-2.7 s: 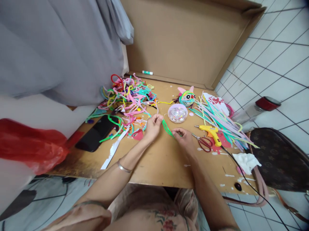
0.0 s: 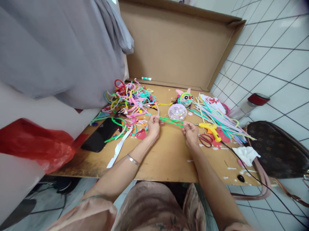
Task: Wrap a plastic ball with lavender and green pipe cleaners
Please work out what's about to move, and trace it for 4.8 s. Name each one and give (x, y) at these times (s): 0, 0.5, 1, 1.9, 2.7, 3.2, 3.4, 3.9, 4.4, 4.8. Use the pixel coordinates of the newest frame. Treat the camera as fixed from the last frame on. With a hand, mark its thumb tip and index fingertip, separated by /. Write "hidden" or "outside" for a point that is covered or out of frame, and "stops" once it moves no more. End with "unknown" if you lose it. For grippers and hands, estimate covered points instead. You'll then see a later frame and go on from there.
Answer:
green pipe cleaner: (171, 121) (170, 122) (171, 122) (173, 129) (175, 129) (172, 129) (170, 132) (170, 141) (178, 125) (179, 123)
left hand: (159, 114)/(158, 119) (156, 116)/(157, 118) (157, 115)/(157, 118) (171, 119)/(168, 123) (176, 122)/(173, 126) (169, 119)/(167, 122) (169, 119)/(167, 122) (179, 126)/(175, 128) (179, 130)/(176, 126) (170, 122)/(166, 120)
right hand: (183, 121)/(183, 123) (181, 122)/(180, 124) (179, 124)/(179, 128) (173, 127)/(173, 131) (174, 126)/(173, 132) (172, 129)/(170, 135) (170, 129)/(169, 137) (177, 125)/(176, 126) (184, 123)/(186, 125) (190, 122)/(192, 124)

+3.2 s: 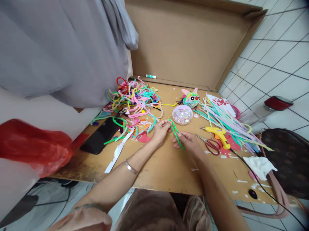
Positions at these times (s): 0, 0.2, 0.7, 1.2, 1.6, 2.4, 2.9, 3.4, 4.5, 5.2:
green pipe cleaner: (176, 133) (174, 136) (174, 147) (183, 130) (184, 127) (183, 126) (184, 134) (174, 144) (177, 140) (185, 137)
left hand: (173, 122)/(171, 125) (173, 122)/(171, 125) (184, 131)/(180, 132) (184, 136)/(180, 130) (175, 125)/(170, 123) (169, 122)/(162, 118) (170, 116)/(167, 118) (186, 136)/(181, 132) (187, 136)/(181, 138) (175, 122)/(175, 126)
right hand: (177, 134)/(174, 140) (174, 134)/(172, 141) (182, 130)/(180, 130) (190, 128)/(191, 129) (196, 126)/(198, 128) (195, 126)/(199, 130) (197, 126)/(198, 128) (184, 129)/(184, 125) (189, 126)/(177, 129) (183, 131)/(182, 134)

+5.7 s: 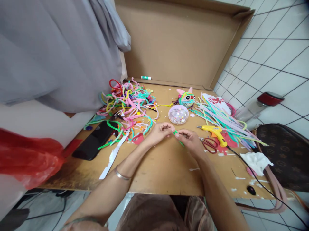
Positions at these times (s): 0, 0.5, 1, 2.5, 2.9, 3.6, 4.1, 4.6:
green pipe cleaner: (178, 138) (174, 124) (174, 126) (178, 121) stops
left hand: (178, 129)/(174, 132) (164, 115)/(159, 118) (161, 116)/(158, 121) (166, 114)/(167, 117) (165, 113)/(165, 117) (163, 113)/(163, 117) (170, 116)/(167, 120) (170, 118)/(166, 120)
right hand: (174, 135)/(173, 137) (183, 130)/(185, 129) (186, 126)/(189, 127) (186, 122)/(188, 122) (190, 119)/(190, 122) (190, 118)/(189, 122) (187, 121)/(189, 122) (185, 124)/(189, 123)

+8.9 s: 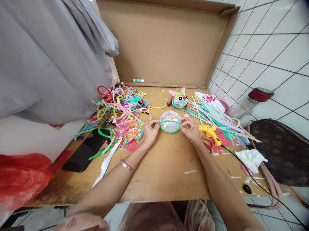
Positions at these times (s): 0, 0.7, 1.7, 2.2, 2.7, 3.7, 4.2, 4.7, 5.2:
left hand: (159, 123)/(161, 122) (159, 124)/(161, 122) (160, 121)/(162, 123) (168, 126)/(162, 121) (169, 130)/(162, 121) (166, 129)/(161, 121) (164, 123)/(162, 122) stops

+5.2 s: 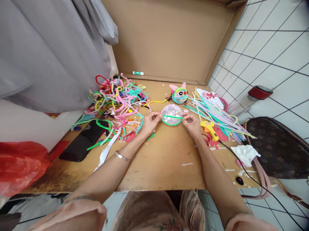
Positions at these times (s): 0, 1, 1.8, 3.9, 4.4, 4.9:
green pipe cleaner: (172, 119) (172, 119) (172, 119) (163, 118) stops
left hand: (164, 115)/(162, 115) (165, 122)/(161, 115) (166, 122)/(161, 115) unknown
right hand: (181, 119)/(183, 120) (181, 120)/(184, 120) (182, 120)/(183, 121) (174, 123)/(174, 122) (173, 122)/(173, 124) (176, 121)/(176, 123)

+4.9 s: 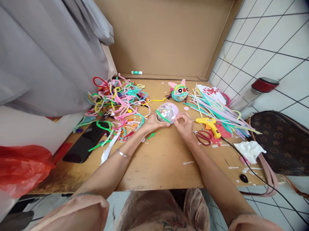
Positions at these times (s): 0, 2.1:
green pipe cleaner: (163, 117) (170, 115)
left hand: (172, 124)/(167, 113) (161, 115)/(165, 110)
right hand: (176, 119)/(176, 121) (179, 117)/(181, 117)

